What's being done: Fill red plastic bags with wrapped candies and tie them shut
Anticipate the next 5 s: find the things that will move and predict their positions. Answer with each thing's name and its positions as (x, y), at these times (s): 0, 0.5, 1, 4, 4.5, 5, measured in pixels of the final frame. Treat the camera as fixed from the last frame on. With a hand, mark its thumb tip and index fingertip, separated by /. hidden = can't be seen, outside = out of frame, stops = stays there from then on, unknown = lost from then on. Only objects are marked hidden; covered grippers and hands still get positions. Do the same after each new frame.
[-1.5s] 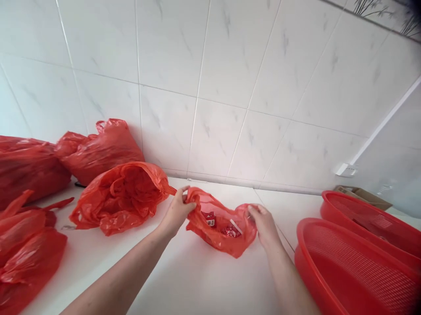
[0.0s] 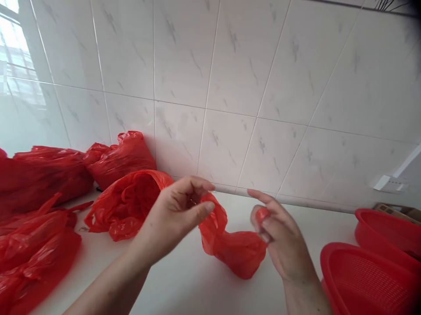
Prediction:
red plastic bag: (236, 247) (232, 251) (234, 256) outside (52, 266) (52, 266)
left hand: (212, 201)/(211, 191) (223, 228)/(227, 210) (219, 215)/(217, 222) (49, 231)/(60, 206) unknown
right hand: (265, 211)/(251, 194) (228, 213)/(220, 226) (245, 210)/(221, 218) unknown

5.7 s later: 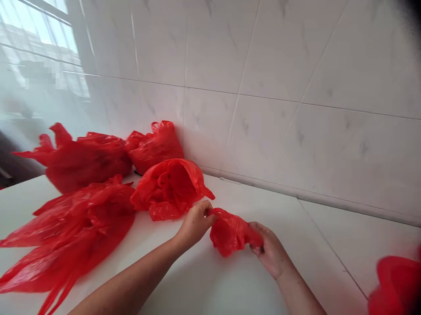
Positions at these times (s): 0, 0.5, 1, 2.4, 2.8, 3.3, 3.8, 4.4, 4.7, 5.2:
red plastic bag: (232, 233) (261, 232) (260, 250) (251, 265) (249, 252) (253, 265) (262, 269) (264, 267) (253, 264) (257, 260)
left hand: (214, 218)/(213, 219) (243, 211)/(243, 217) (226, 204)/(226, 209) unknown
right hand: (248, 223)/(248, 232) (263, 248)/(269, 227) (300, 239)/(286, 246) (289, 245)/(282, 239) (268, 278)/(264, 234) (275, 263)/(280, 265) (300, 249)/(305, 244) (264, 259)/(252, 249) (264, 283)/(255, 245) (275, 281)/(263, 243)

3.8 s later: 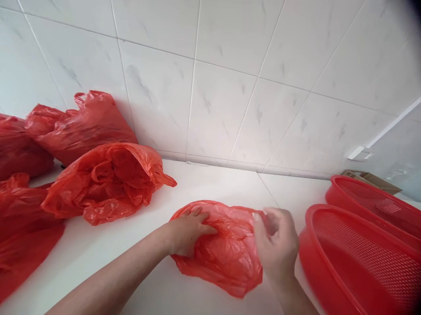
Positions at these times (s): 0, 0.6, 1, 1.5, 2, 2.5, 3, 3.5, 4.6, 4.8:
red plastic bag: (222, 245) (225, 242) (217, 241) (220, 236) (221, 238) (223, 235) (222, 229) (221, 231) (221, 226) (222, 225)
right hand: (253, 218)/(258, 213) (225, 235)/(214, 229) (226, 255)/(219, 223) (235, 250)/(226, 219) (230, 253)/(222, 224) (241, 215)/(239, 208) (219, 241)/(216, 219) (232, 222)/(223, 215) (225, 228)/(226, 217) (233, 220)/(228, 214)

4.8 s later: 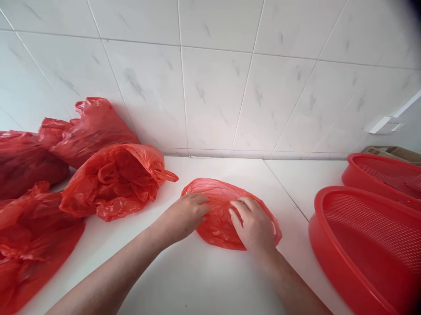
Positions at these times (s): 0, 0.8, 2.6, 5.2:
red plastic colander basket: (368, 247) (368, 247) outside (379, 240)
right hand: (235, 209)/(230, 204) (238, 203)/(238, 192) outside/(391, 309) unknown

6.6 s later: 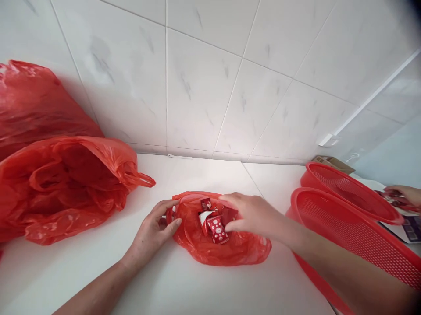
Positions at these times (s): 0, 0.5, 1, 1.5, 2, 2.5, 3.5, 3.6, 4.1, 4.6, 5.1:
red plastic bag: (220, 231) (217, 230) (219, 231) (213, 233) (220, 232) (236, 207) (217, 227) (216, 229) (218, 216) (198, 229) (199, 247)
small dark wrapped candy: (357, 275) (343, 253) (332, 235) (268, 236) (201, 236) hidden hidden hidden hidden hidden hidden
left hand: (180, 217)/(182, 204) (178, 216)/(181, 203) (178, 217)/(181, 204) (178, 218)/(182, 204) (178, 213)/(182, 200) (179, 150)/(176, 135) unknown

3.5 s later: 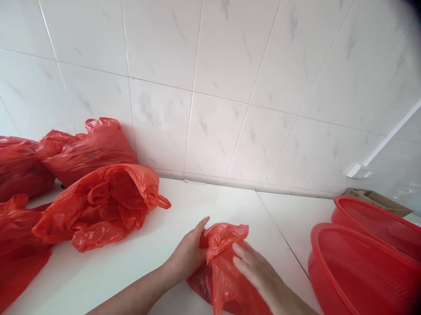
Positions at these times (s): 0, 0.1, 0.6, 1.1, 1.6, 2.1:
red plastic bag: (224, 258) (223, 260) (226, 246) (205, 257) (205, 277) (212, 274)

